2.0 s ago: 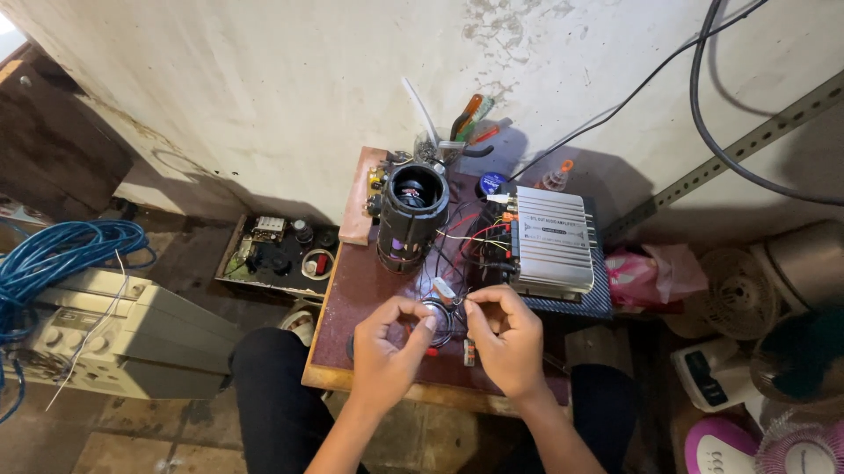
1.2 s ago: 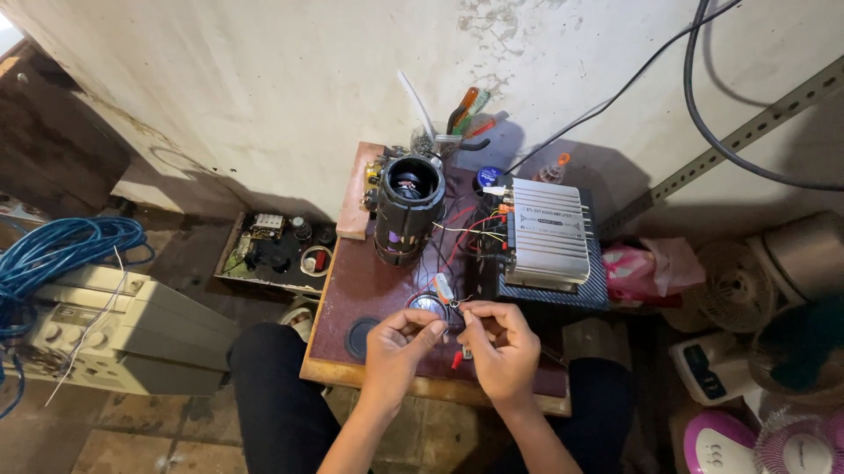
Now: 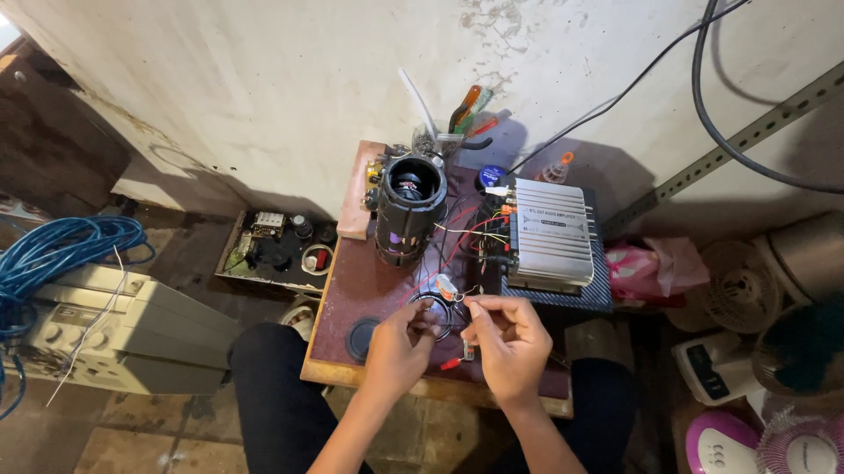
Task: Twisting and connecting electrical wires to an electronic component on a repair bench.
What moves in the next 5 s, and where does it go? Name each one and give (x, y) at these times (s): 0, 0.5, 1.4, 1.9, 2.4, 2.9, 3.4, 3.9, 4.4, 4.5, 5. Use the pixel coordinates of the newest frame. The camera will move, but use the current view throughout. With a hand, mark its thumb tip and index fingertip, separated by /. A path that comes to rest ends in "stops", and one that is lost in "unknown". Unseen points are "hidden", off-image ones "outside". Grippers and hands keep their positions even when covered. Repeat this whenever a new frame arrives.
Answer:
left hand: (434, 328)/(434, 305) (407, 323)/(415, 312) (439, 292)/(437, 307) (450, 284)/(453, 298) (458, 280)/(450, 291) (451, 284)/(450, 292) (451, 285)/(453, 292) (450, 290)/(454, 303) (455, 287)/(462, 280) stops
right hand: (476, 305)/(476, 306) (475, 306)/(477, 306) (477, 322)/(475, 319) (487, 315)/(482, 312) (451, 343)/(451, 339) (436, 330)/(433, 318) (458, 349)/(456, 346) (490, 335)/(486, 328) (482, 323)/(481, 315) (482, 321)/(480, 312) (480, 316)/(483, 311)

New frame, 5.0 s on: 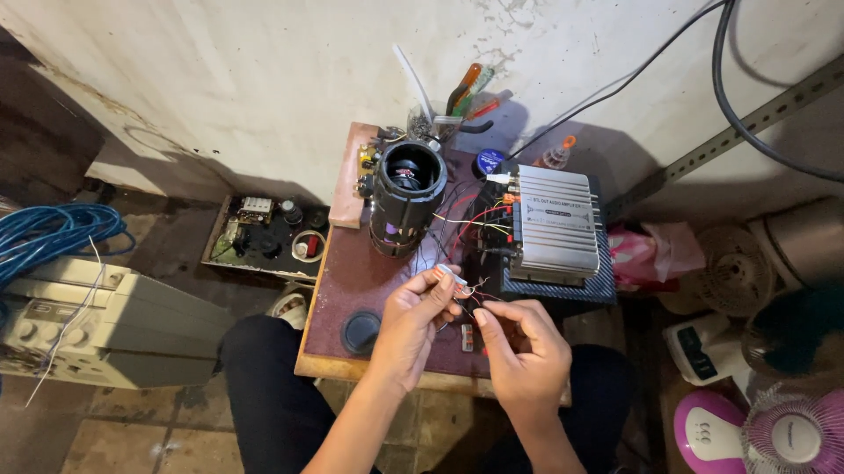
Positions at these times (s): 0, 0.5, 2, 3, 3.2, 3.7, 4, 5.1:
short thin red wire: (484, 295) (478, 293) (476, 294) (477, 290) (475, 312) hidden hidden hidden
left hand: (451, 279)/(457, 274) (454, 283)/(455, 277) (438, 278)/(444, 268) (430, 271)/(450, 269) (431, 269)/(454, 270) (437, 268)/(451, 282) (440, 267)/(447, 281) (436, 285)/(442, 278)
right hand: (481, 313)/(484, 307) (479, 303)/(482, 300) (507, 322)/(498, 320) (497, 324)/(488, 320) (470, 330)/(485, 335) (457, 314)/(469, 300) (449, 304)/(463, 279) (445, 288)/(452, 272)

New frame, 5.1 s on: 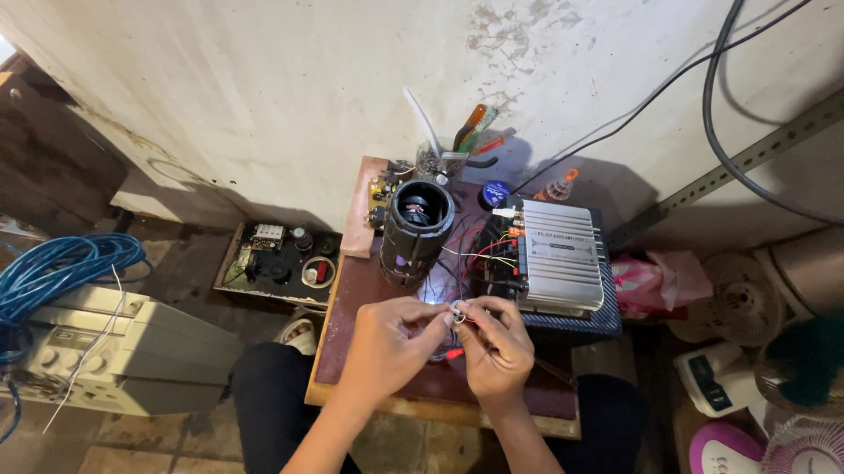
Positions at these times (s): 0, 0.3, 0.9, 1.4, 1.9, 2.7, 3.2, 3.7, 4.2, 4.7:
left hand: (447, 317)/(452, 310) (447, 317)/(453, 318) (444, 313)/(453, 317) (448, 312)/(449, 312) (447, 307)/(452, 317) (440, 312)/(449, 302) (439, 311)/(444, 309) (441, 310)/(452, 292) stops
right hand: (455, 320)/(462, 304) (455, 321)/(464, 304) (462, 319)/(469, 305) (462, 318)/(467, 305) (463, 318)/(471, 309) (450, 320)/(457, 308) (460, 327)/(460, 314) (465, 328)/(462, 315) (470, 329)/(468, 318) (470, 337)/(483, 313)

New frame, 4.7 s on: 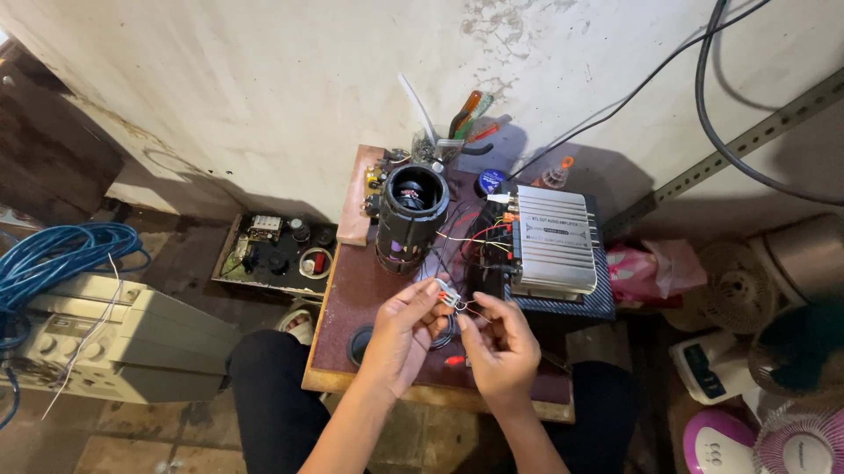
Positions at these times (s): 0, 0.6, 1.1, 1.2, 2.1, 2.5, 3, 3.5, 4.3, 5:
grey wire connector with orange levers: (448, 295) (448, 292) (447, 291) (447, 291) (449, 292) (451, 291) (446, 292) (450, 300) (426, 296) (395, 277)
short thin red wire: (475, 311) (480, 311) (473, 308) (473, 309) (473, 308) (473, 306) (478, 310) (501, 304) (502, 315) (504, 323)
left hand: (438, 289)/(447, 277) (440, 290)/(445, 275) (441, 290)/(443, 273) (440, 290)/(444, 272) (443, 291)/(442, 270) (446, 290)/(444, 270) (438, 289)/(442, 271) (451, 306)/(435, 270) (418, 295)/(416, 269) (385, 268)/(394, 251)
right hand: (463, 319)/(475, 296) (498, 341)/(489, 333) (481, 324)/(477, 313) (480, 325)/(477, 313) (480, 322)/(481, 308) (475, 316)/(477, 303) (490, 321)/(488, 314) (515, 323)/(510, 308) (516, 332)/(509, 321) (520, 339)/(512, 329)

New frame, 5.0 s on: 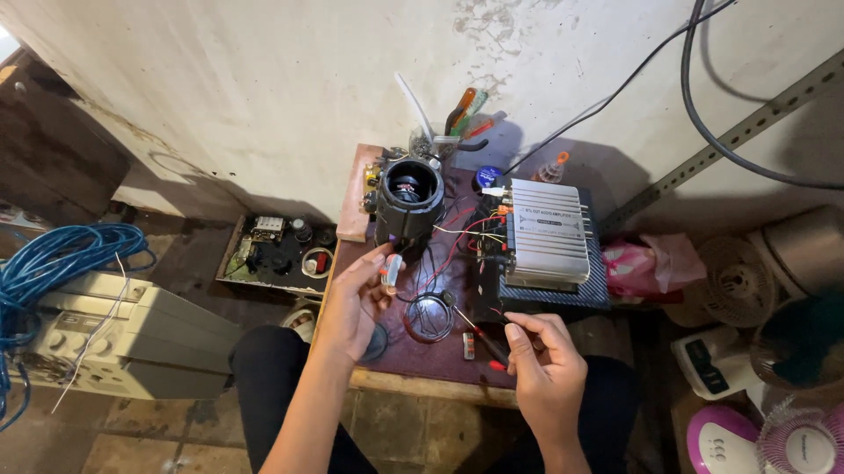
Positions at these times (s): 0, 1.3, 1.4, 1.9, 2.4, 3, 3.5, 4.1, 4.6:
grey wire connector with orange levers: (392, 270) (411, 266) (413, 267) (430, 276) (443, 283) (445, 288) (437, 286) (433, 291) (436, 294)
short thin red wire: (498, 312) (497, 315) (496, 314) (504, 305) (470, 305) (465, 302) hidden hidden hidden
left hand: (382, 260)/(391, 245) (413, 277)/(415, 265) (416, 277)/(417, 266) (423, 273)/(429, 262) (433, 275)/(442, 261) (437, 278)/(444, 270) stops
right hand: (514, 327)/(506, 317) (510, 331)/(503, 322) (510, 330)/(503, 321) (516, 324)/(511, 312) (463, 321)/(467, 318) (460, 304)/(468, 291) (443, 293)/(455, 297) (438, 301)/(449, 305) (443, 308)/(453, 306)

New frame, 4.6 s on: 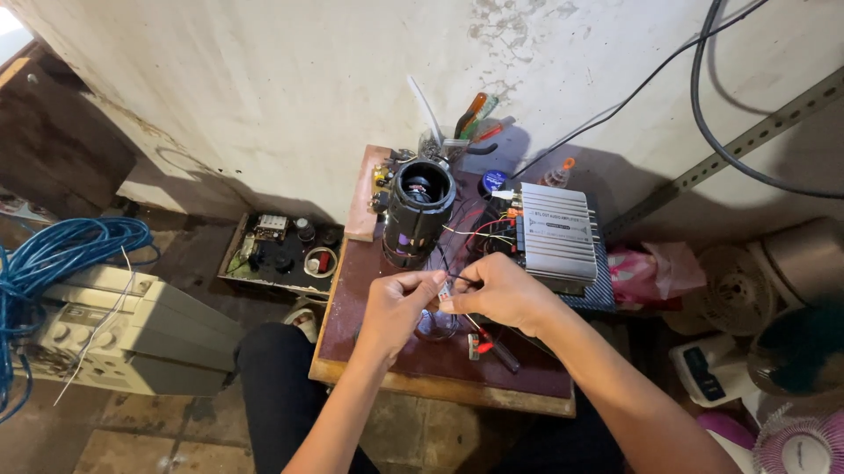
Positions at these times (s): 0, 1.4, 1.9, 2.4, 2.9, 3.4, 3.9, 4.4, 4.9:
grey wire connector with orange levers: (444, 294) (437, 280) (437, 280) (434, 276) (433, 287) (426, 281) stops
left hand: (447, 272)/(451, 275) (435, 287)/(448, 270) (434, 286)/(447, 271) (435, 286)/(446, 265) (447, 301)/(434, 264) (424, 289)/(436, 270) (418, 284)/(439, 266) (420, 286)/(437, 266) (428, 287)/(436, 264)
right hand: (451, 308)/(460, 306) (487, 286)/(477, 277) (475, 281)/(470, 275) (471, 283)/(467, 277) (476, 279)/(471, 274) (478, 284)/(478, 270) (471, 284)/(471, 274) (463, 288)/(464, 279) (467, 288)/(467, 280)

